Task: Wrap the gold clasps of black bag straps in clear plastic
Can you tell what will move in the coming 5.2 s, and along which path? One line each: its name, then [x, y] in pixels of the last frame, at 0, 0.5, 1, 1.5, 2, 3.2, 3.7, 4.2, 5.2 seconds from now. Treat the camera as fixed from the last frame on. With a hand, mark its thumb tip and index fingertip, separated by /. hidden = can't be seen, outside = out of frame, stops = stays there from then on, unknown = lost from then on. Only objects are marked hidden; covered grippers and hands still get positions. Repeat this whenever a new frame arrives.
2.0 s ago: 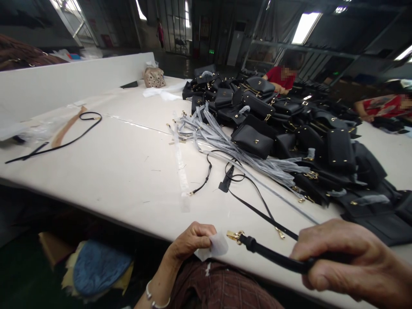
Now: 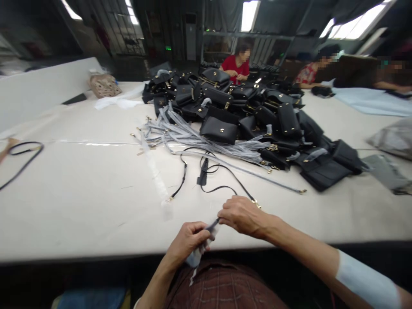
black strap with gold clasps: [222, 210] [230, 202] [257, 203] [288, 210] [281, 213] [288, 220] [350, 217] [365, 241] [216, 248]
clear plastic sleeve: [198, 251] [210, 230] [262, 245] [318, 254] [275, 250] [285, 255] [377, 299] outside outside
left hand: [211, 230]/[213, 238] [217, 227]/[214, 230] [272, 226]/[269, 231] [321, 237]/[310, 237] [287, 244]/[283, 243] [281, 244]/[282, 252] [358, 222]/[345, 226] [327, 263]/[305, 250] [144, 300]/[150, 299]
right hand: [218, 222]/[222, 224] [225, 221]/[227, 219] [289, 221]/[279, 215] [334, 232]/[318, 226] [299, 222]/[299, 224] [313, 239]/[308, 239] [361, 231]/[345, 226] outside/[384, 215] [342, 175]/[328, 169]

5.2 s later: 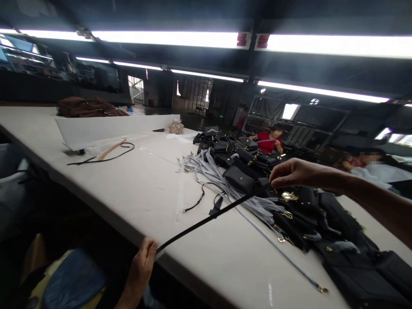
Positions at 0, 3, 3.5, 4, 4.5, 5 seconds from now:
black strap with gold clasps: [212, 217] hidden [244, 231] stops
clear plastic sleeve: [156, 255] hidden [244, 231] stops
clear plastic sleeve: [180, 196] [180, 196] [180, 196] [183, 186] [177, 190] [165, 209]

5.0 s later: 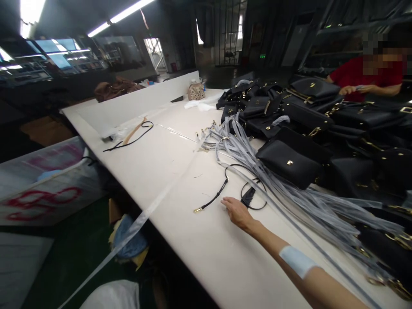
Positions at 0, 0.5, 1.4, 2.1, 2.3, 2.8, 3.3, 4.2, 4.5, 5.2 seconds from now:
black strap with gold clasps: [238, 167] [243, 201] outside outside outside outside outside outside outside outside
clear plastic sleeve: [167, 212] [145, 249] outside outside outside outside outside outside outside outside
right hand: [229, 208]/[222, 203] [220, 219]/[220, 219] outside unknown

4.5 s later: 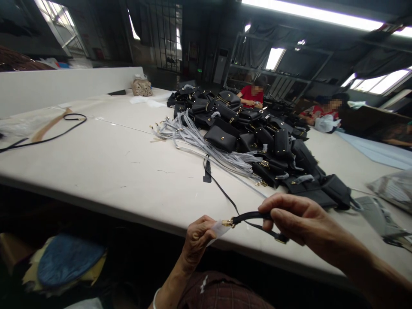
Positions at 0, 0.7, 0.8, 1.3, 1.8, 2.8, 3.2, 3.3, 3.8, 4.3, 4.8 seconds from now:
black strap with gold clasps: [236, 208] [234, 215] [233, 215] [232, 218] [233, 208] [250, 202] [255, 200] [258, 196] [259, 193] [238, 214] [247, 204]
clear plastic sleeve: [218, 230] [216, 234] [215, 235] [216, 238] [215, 255] [219, 251] [223, 238] [227, 234] [218, 246] [231, 239] [235, 244]
left hand: [216, 233]/[223, 228] [214, 237]/[221, 228] [214, 238]/[221, 229] [217, 239]/[223, 228] [224, 241]/[221, 242] [232, 226]/[228, 233] [230, 226]/[225, 230] [234, 227]/[229, 230] [231, 225]/[227, 246] [235, 239]/[237, 238] [240, 235]/[238, 240]
right hand: [268, 209]/[260, 212] [267, 217]/[259, 219] [266, 218]/[258, 220] [256, 227]/[249, 227] [244, 225]/[239, 219] [249, 236]/[249, 237] [254, 225]/[258, 232] [255, 226]/[258, 232] [256, 230]/[258, 238] [246, 234]/[252, 245] [244, 242]/[247, 247]

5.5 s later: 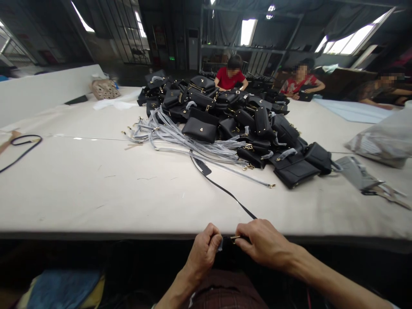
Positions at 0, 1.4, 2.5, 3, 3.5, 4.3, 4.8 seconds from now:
black strap with gold clasps: [238, 203] [238, 188] [242, 200] [218, 205] [208, 216] [206, 207] [205, 219]
clear plastic sleeve: [219, 245] [213, 248] [204, 236] [181, 247] [176, 251] [166, 260] [168, 239]
left hand: [220, 233]/[218, 244] [225, 230]/[224, 241] [206, 224]/[204, 240] [176, 226]/[177, 241] unknown
right hand: [239, 240]/[239, 244] [235, 231]/[238, 236] [238, 227]/[241, 234] [211, 221]/[215, 222] [230, 206]/[237, 208] [226, 203]/[234, 205] [237, 199]/[250, 203]

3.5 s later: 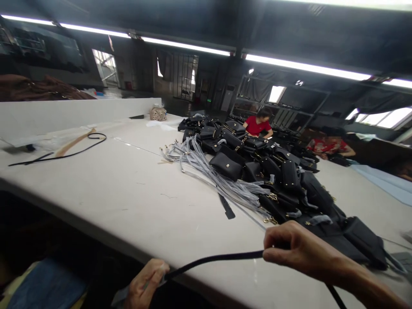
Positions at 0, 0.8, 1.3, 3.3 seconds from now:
black strap with gold clasps: [238, 256] [238, 246] [236, 258] [225, 199]
clear plastic sleeve: [197, 285] [190, 289] [190, 267] [225, 199]
right hand: [264, 253]/[271, 260] [261, 248]/[268, 254] [277, 246]/[288, 257] [290, 203]/[288, 208]

